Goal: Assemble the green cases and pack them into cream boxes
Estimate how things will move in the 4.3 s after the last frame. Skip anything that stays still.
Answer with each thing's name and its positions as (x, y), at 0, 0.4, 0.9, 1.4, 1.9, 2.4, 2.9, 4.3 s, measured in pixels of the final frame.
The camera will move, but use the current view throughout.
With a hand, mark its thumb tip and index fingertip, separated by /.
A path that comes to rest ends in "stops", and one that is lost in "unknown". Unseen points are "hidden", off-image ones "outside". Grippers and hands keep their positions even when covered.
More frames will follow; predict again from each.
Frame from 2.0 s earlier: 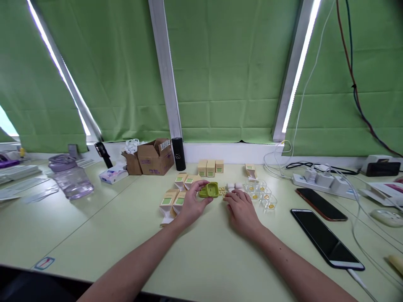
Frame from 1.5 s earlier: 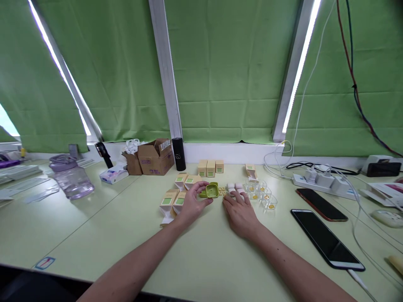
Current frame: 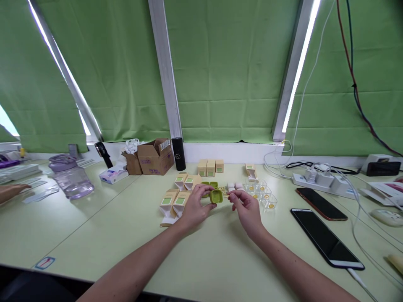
green plastic case: (216, 196) (217, 197) (218, 199) (220, 202) (220, 203) (220, 204) (219, 200) (222, 201)
small gold pronged piece: (227, 197) (228, 194) (227, 196) (224, 201) hidden hidden hidden (217, 201)
left hand: (216, 205)/(215, 190) (217, 206)/(216, 191) (218, 207)/(218, 192) (219, 210)/(221, 196) (219, 211)/(222, 197) (220, 212)/(223, 197) (217, 206)/(219, 192) (217, 200)/(217, 205)
right hand: (230, 194)/(228, 196) (232, 191)/(232, 198) (227, 199)/(229, 196) (228, 203)/(222, 201) (227, 203)/(223, 204) (226, 203)/(222, 206) (228, 207)/(222, 193) (227, 206)/(222, 193)

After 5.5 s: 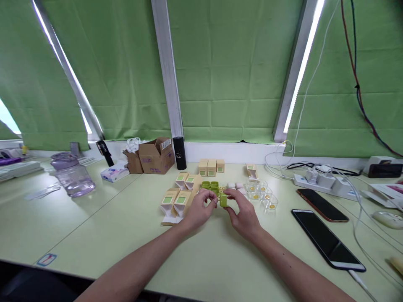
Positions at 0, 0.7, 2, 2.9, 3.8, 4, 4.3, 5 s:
left hand: (218, 199)/(217, 204) (218, 198)/(216, 204) (219, 206)/(222, 192) (219, 205)/(222, 192) (219, 205)/(222, 191) (219, 205)/(221, 189) (218, 205)/(220, 188) (218, 206)/(226, 195)
right hand: (229, 205)/(224, 192) (229, 205)/(224, 192) (228, 206)/(220, 200) (227, 205)/(218, 199) (227, 205)/(218, 201) (228, 205)/(219, 200) (229, 203)/(224, 198) (228, 198)/(228, 205)

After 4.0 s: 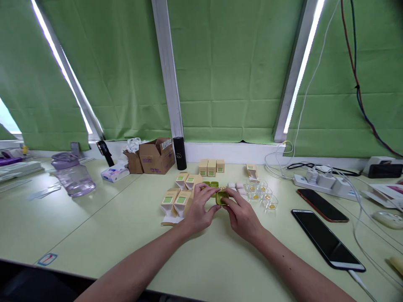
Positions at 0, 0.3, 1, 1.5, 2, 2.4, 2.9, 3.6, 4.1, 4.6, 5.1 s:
green plastic case: (222, 198) (224, 196) (224, 201) (216, 193) (214, 192) (214, 191) (214, 192) (215, 193) (217, 194) (218, 198) (220, 200)
small gold pronged piece: hidden hidden hidden (209, 194) hidden hidden hidden hidden hidden (213, 198) (214, 200)
white plastic insert: (242, 191) (242, 191) (242, 191) (242, 191) (241, 193) (241, 193) (233, 194) (234, 196) (230, 193) (227, 198) (227, 199)
left hand: (220, 205)/(222, 190) (219, 205)/(220, 188) (218, 206)/(227, 195) (216, 201)/(216, 188) (217, 200)/(213, 186) (217, 199)/(212, 185) (217, 200)/(213, 185) (218, 201)/(215, 186) (218, 203)/(217, 189) (219, 206)/(221, 191) (223, 209)/(224, 193)
right hand: (228, 205)/(219, 200) (229, 203)/(224, 198) (228, 198)/(228, 205) (242, 194)/(240, 191) (247, 202)/(244, 197) (235, 193)/(237, 191) (236, 193)/(232, 192) (230, 198)/(232, 193) (230, 197)/(229, 189) (225, 198)/(224, 197) (224, 199)/(225, 201)

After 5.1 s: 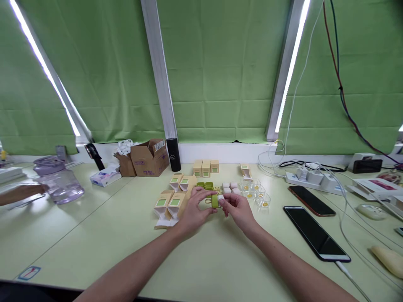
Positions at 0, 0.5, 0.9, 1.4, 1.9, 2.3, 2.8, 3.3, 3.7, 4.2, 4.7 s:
green plastic case: (214, 201) (216, 199) (216, 198) (215, 194) (214, 198) (214, 198) (213, 199) (212, 199) (212, 199) (214, 196) (221, 193)
small gold pronged piece: (208, 201) hidden hidden hidden hidden hidden hidden hidden hidden hidden (219, 199)
white plastic insert: (220, 200) (221, 198) (221, 199) (218, 197) (218, 203) (218, 203) (216, 203) (214, 203) (213, 202) (216, 200) (224, 189)
left hand: (217, 209)/(218, 194) (218, 206)/(218, 190) (219, 208)/(218, 188) (216, 203)/(216, 187) (217, 203)/(217, 187) (217, 202)/(217, 188) (216, 201)/(216, 191) (220, 202)/(218, 190) (220, 203)/(218, 190) (220, 203)/(216, 189) (211, 202)/(210, 184)
right hand: (218, 200)/(219, 202) (220, 198)/(218, 195) (219, 198)/(220, 197) (218, 203)/(220, 199) (220, 207)/(214, 197) (219, 207)/(213, 197) (219, 207)/(212, 197) (220, 207)/(212, 199) (219, 206)/(212, 200) (219, 209)/(215, 190) (223, 195)/(224, 188)

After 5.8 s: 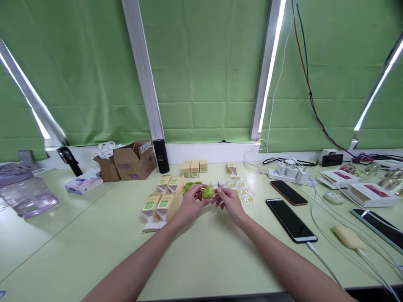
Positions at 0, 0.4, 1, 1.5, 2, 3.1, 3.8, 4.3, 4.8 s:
green plastic case: (208, 193) (200, 186) (196, 187) (195, 189) (194, 187) (196, 190) (200, 193) (201, 195) (204, 194)
white plastic insert: (206, 188) (204, 187) (200, 187) (198, 188) (197, 187) hidden hidden hidden hidden
clear plastic cover with yellow mark: (248, 198) (246, 198) (216, 205) (211, 204) (211, 195) (204, 196) (203, 199) stops
left hand: (211, 200)/(208, 188) (202, 186)/(201, 189) (198, 186)/(197, 188) (197, 186)/(196, 189) (194, 185)/(194, 190) (203, 189)/(202, 191) (205, 195)/(203, 192) (206, 199)/(205, 192) (209, 198)/(206, 190)
right hand: (216, 187)/(212, 194) (248, 192)/(243, 188) (229, 208)/(223, 211) (212, 210)/(212, 198) (217, 189)/(211, 187) (208, 202)/(210, 189) (206, 203)/(206, 190) (203, 206)/(206, 190) (204, 202)/(208, 190)

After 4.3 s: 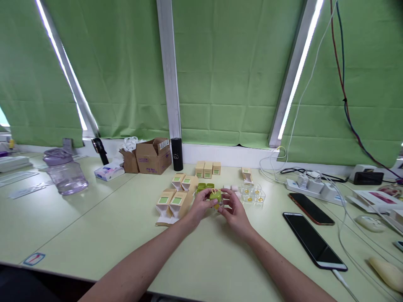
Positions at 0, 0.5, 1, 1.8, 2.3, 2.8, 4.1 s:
green plastic case: (215, 196) (218, 195) (222, 194) (228, 193) (227, 193) (223, 196) (224, 209)
clear plastic cover with yellow mark: (217, 203) (219, 202) (222, 200) (229, 199) (227, 198) (223, 199) (223, 214)
left hand: (220, 201)/(219, 194) (223, 201)/(220, 191) (224, 200)/(220, 190) (223, 199)/(221, 191) (221, 198)/(220, 191) (228, 204)/(221, 187) (228, 215)/(227, 202)
right hand: (217, 207)/(220, 192) (218, 204)/(222, 192) (224, 199)/(226, 191) (233, 194)/(230, 188) (232, 194)/(231, 188) (228, 200)/(233, 187) (245, 177)/(245, 178)

